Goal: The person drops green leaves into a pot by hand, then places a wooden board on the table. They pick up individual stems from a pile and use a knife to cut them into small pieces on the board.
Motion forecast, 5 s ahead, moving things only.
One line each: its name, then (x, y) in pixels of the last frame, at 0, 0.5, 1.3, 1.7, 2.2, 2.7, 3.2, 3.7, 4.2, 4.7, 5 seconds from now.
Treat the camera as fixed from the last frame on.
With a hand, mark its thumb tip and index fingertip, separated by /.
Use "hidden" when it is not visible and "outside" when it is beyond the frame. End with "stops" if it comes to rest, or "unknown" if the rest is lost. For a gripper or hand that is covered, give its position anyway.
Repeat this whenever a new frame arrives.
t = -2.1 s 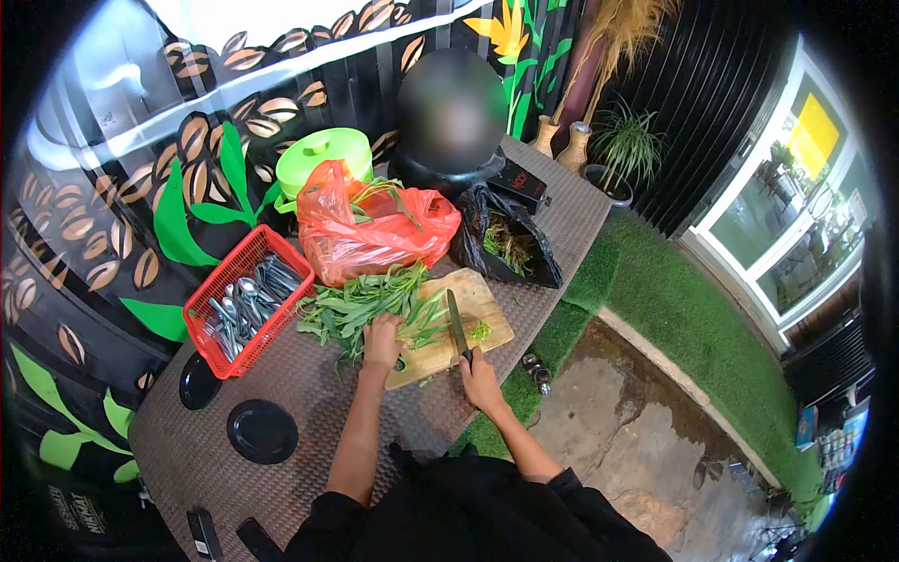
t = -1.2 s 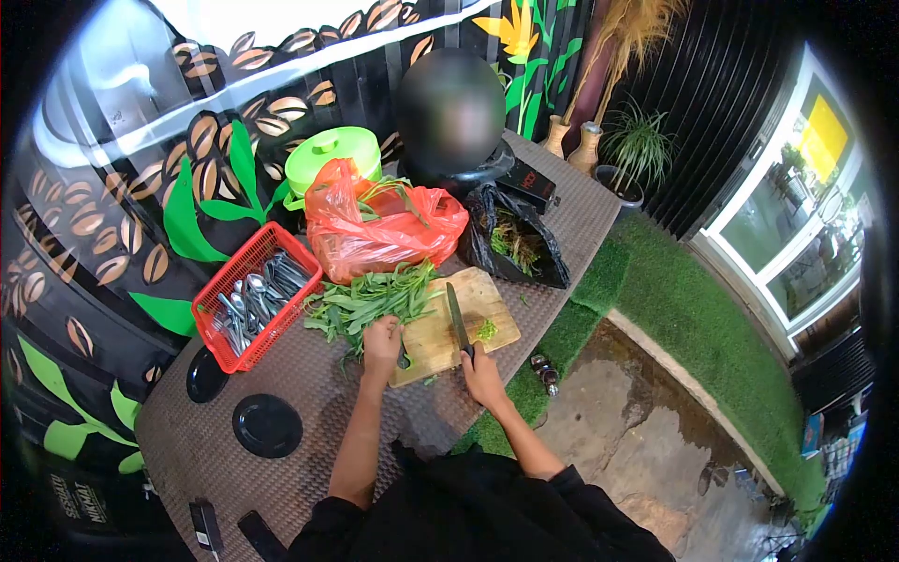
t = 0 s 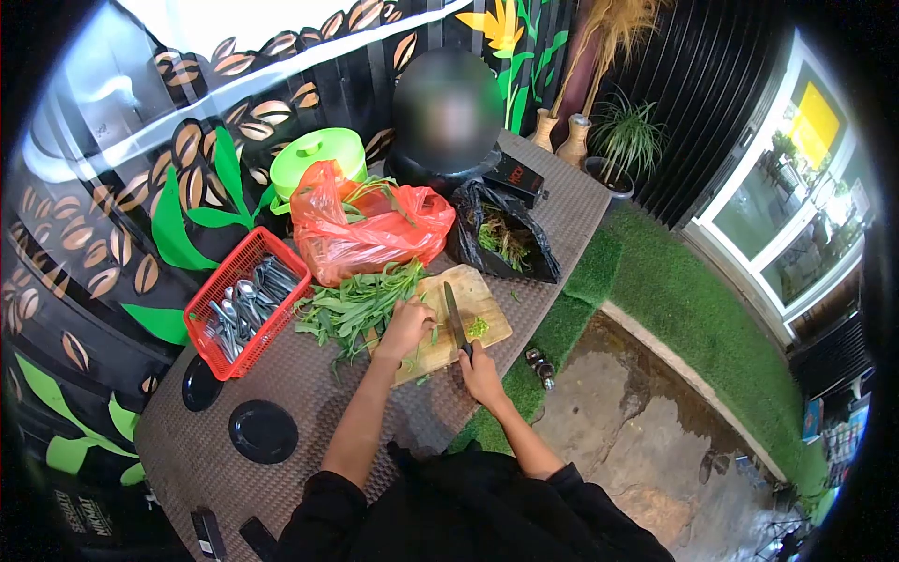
thin green stems: hidden hidden hidden hidden hidden hidden (445, 312) (437, 325) stops
left hand: (432, 324)/(430, 321) (409, 339)/(422, 336) (411, 339)/(414, 336) (420, 348)/(421, 346) (416, 338)/(419, 334) (409, 340)/(408, 339) (432, 315)/(441, 307) (428, 333)/(431, 327) (428, 335)/(429, 317) (427, 330)/(426, 321) (432, 328)/(434, 321)

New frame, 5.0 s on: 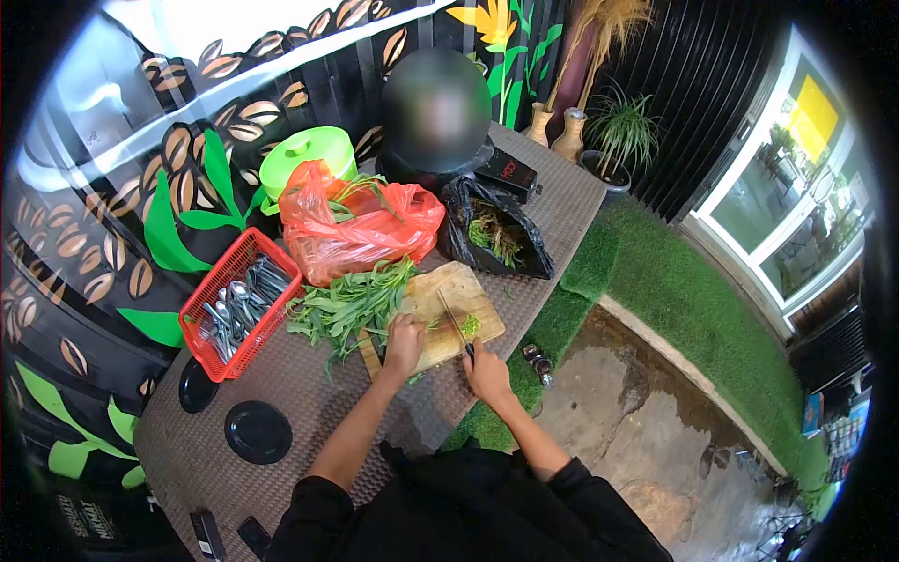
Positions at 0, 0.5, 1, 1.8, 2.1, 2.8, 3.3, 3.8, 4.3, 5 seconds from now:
black-handled kitchen knife: (455, 325) (448, 342) (456, 329) (451, 330) (452, 331) (450, 330) (446, 317) (440, 321) (446, 323) (442, 317)
right hand: (466, 354)/(476, 344) (457, 369)/(469, 366) (463, 356)/(475, 352) (461, 358)/(473, 354) (463, 358)/(474, 354) (454, 356)/(466, 357) (451, 337)/(463, 339) stops

